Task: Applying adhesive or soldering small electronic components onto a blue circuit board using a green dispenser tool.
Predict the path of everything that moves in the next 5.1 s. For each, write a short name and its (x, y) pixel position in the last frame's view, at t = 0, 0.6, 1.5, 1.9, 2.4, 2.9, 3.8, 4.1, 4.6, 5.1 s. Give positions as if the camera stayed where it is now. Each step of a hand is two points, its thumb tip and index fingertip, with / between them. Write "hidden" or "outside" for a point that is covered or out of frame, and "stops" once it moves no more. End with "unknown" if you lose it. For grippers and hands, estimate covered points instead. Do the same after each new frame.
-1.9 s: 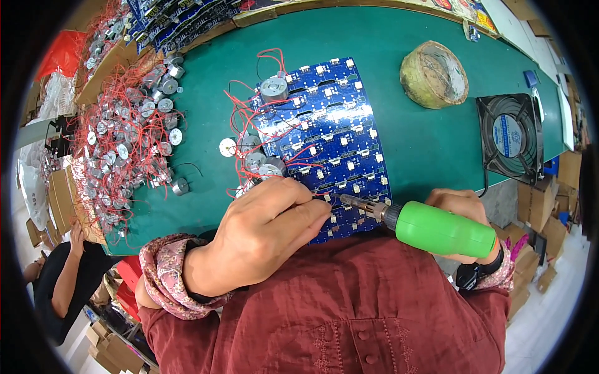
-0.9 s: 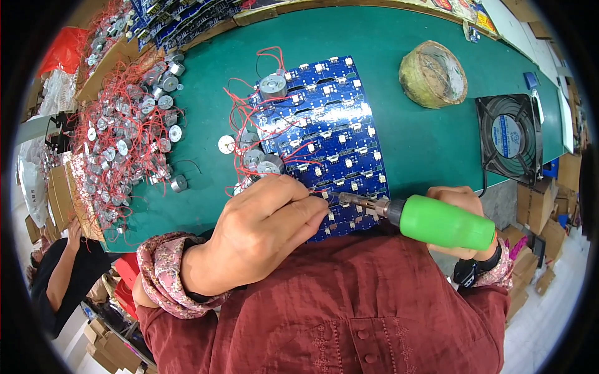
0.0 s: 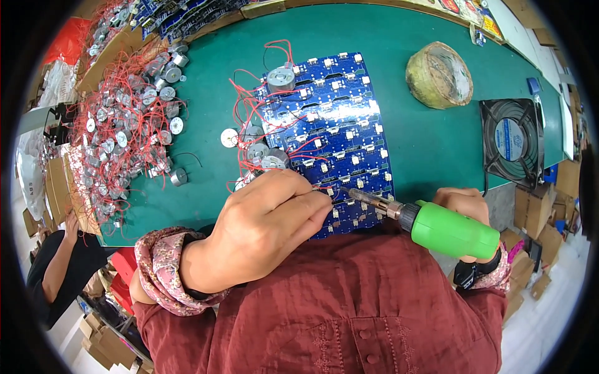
green soldering gun: (449, 231) (428, 253) (455, 219) (442, 232) (442, 228) (470, 208) (440, 172) (469, 170) (463, 131) (454, 97)
left hand: (317, 211)/(325, 201) (316, 208)/(323, 200) (319, 211)/(326, 201) (319, 210)/(327, 200) (320, 208)/(327, 200) (320, 208)/(327, 199) (134, 216)/(129, 208) (144, 201)/(144, 179) (66, 208)/(68, 195) (362, 209)/(367, 198)
right hand: (437, 236)/(444, 227) (424, 241)/(439, 230) (431, 248)/(436, 221) (425, 247)/(436, 228) (426, 247)/(440, 227) (453, 252)/(433, 217) (428, 231)/(409, 191) (456, 226)/(433, 193) (442, 200)/(428, 168) (386, 212)/(390, 133)

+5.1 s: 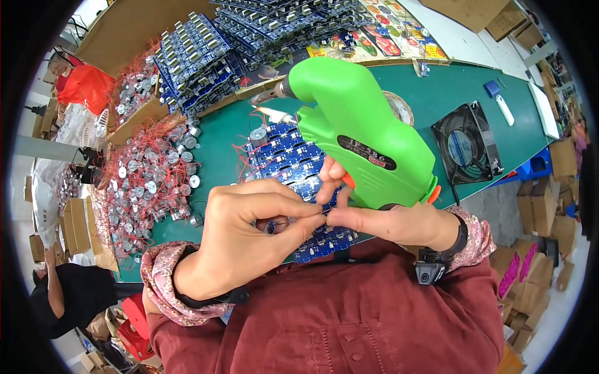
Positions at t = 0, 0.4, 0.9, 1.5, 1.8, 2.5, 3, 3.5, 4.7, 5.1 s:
green soldering gun: (360, 134) (352, 142) (393, 158) (415, 223) (414, 225) (402, 248) (416, 228) (422, 212) (407, 243) (407, 245)
small silver motor with red and black wires: (275, 224) (268, 219) (261, 214) stops
left hand: (316, 220)/(316, 211) (308, 224)/(310, 208) (282, 255)/(295, 237) (292, 247)/(304, 229) stops
right hand: (331, 219)/(320, 168) (333, 211)/(321, 169) (380, 216)/(359, 174) (405, 256)/(398, 242) (401, 260)/(398, 240) (394, 253)/(400, 243) (402, 263)/(401, 240) (411, 249)/(404, 237) (396, 265)/(409, 243) (395, 261)/(408, 242)

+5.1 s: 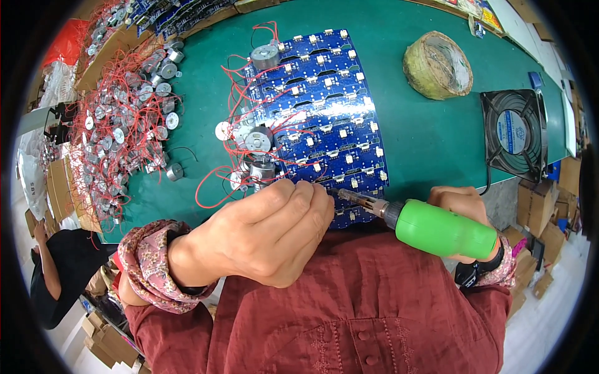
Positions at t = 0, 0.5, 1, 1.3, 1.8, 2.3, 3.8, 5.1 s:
green soldering gun: (440, 230) (431, 242) (452, 215) (446, 221) (434, 242) (466, 202) (395, 99) (458, 214)
small silver motor with red and black wires: hidden hidden hidden hidden hidden hidden (260, 176) (263, 145)
left hand: (302, 221)/(318, 199) (302, 220)/(319, 199) (303, 219)/(319, 198) (304, 221)/(320, 199) (304, 218)/(319, 200) (305, 218)/(318, 198) (292, 224)/(298, 208) (290, 189)/(305, 189)
right hand: (424, 247)/(441, 225) (424, 239)/(437, 227) (430, 253)/(436, 222) (427, 247)/(442, 221) (426, 237)/(441, 225) (460, 244)/(432, 204) (365, 216)/(349, 153) (439, 252)/(431, 239)

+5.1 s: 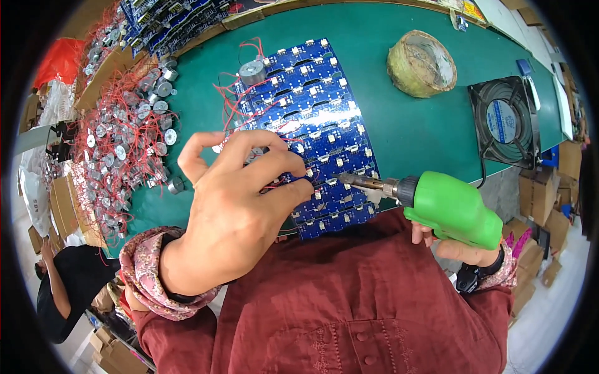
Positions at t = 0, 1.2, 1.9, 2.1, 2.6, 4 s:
green soldering gun: (452, 209) (424, 236) (444, 221) (462, 198) (481, 140) outside
left hand: (284, 196)/(298, 195) (282, 197)/(299, 196) (285, 201)/(300, 197) (284, 199)/(297, 195) (297, 216)/(303, 196) (271, 109)/(276, 80)
right hand: (434, 248)/(427, 236) (407, 254)/(418, 234) (426, 258)/(422, 236) (447, 247)/(427, 219) (483, 196)/(447, 167) (348, 103)/(340, 23)

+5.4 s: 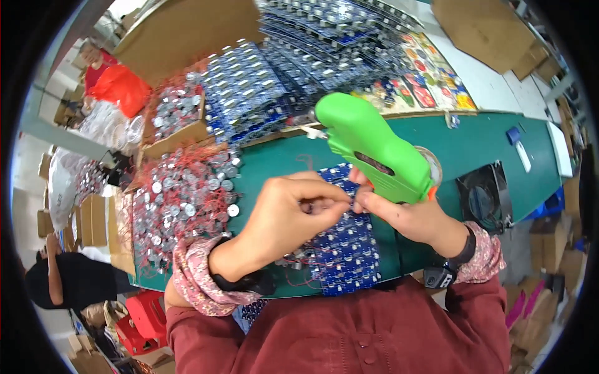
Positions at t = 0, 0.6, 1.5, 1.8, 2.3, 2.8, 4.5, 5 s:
green soldering gun: (376, 150) (438, 173) (426, 174) (423, 183) (413, 188) (412, 193) (415, 188) (412, 193)
small silver motor with red and black wires: (307, 206) (313, 178) hidden hidden hidden hidden hidden hidden
left hand: (339, 205)/(344, 199) (324, 174)/(322, 171) (324, 191)/(331, 179) (323, 193)/(329, 178) stops
right hand: (362, 194)/(356, 176) (423, 208)/(418, 199) (422, 211)/(410, 198) (414, 218)/(412, 211) (406, 220)/(407, 211) (404, 224)/(404, 207) stops

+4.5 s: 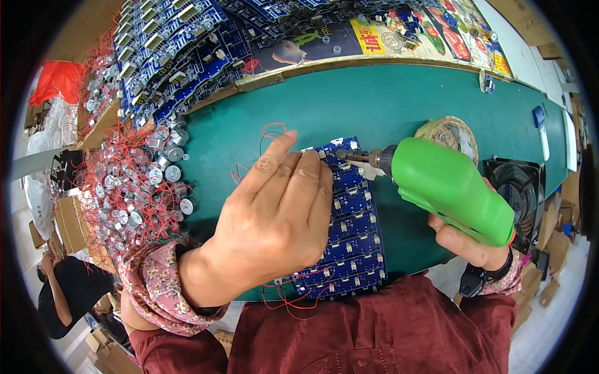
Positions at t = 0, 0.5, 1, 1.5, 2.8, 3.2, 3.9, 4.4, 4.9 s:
green soldering gun: (447, 187) (443, 193) (453, 185) (465, 168) (477, 219) (443, 204) (352, 167) (372, 146) (418, 148)
small silver motor with red and black wires: hidden hidden hidden hidden (181, 233) hidden hidden hidden (258, 260)
left hand: (309, 192)/(319, 163) (308, 194)/(315, 164) (307, 196)/(313, 166) (306, 193)/(312, 164) (209, 186)/(210, 165) (257, 186)/(229, 194) (298, 243)/(298, 230) (304, 265)/(304, 251) (309, 250)/(315, 242)
right hand: (433, 245)/(427, 205) (427, 244)/(426, 209) (439, 240)/(436, 215) (458, 229)/(435, 198) (435, 258)/(441, 209) (410, 263)/(414, 230) (337, 264)/(341, 209) (344, 242)/(347, 189) (366, 240)/(379, 186)

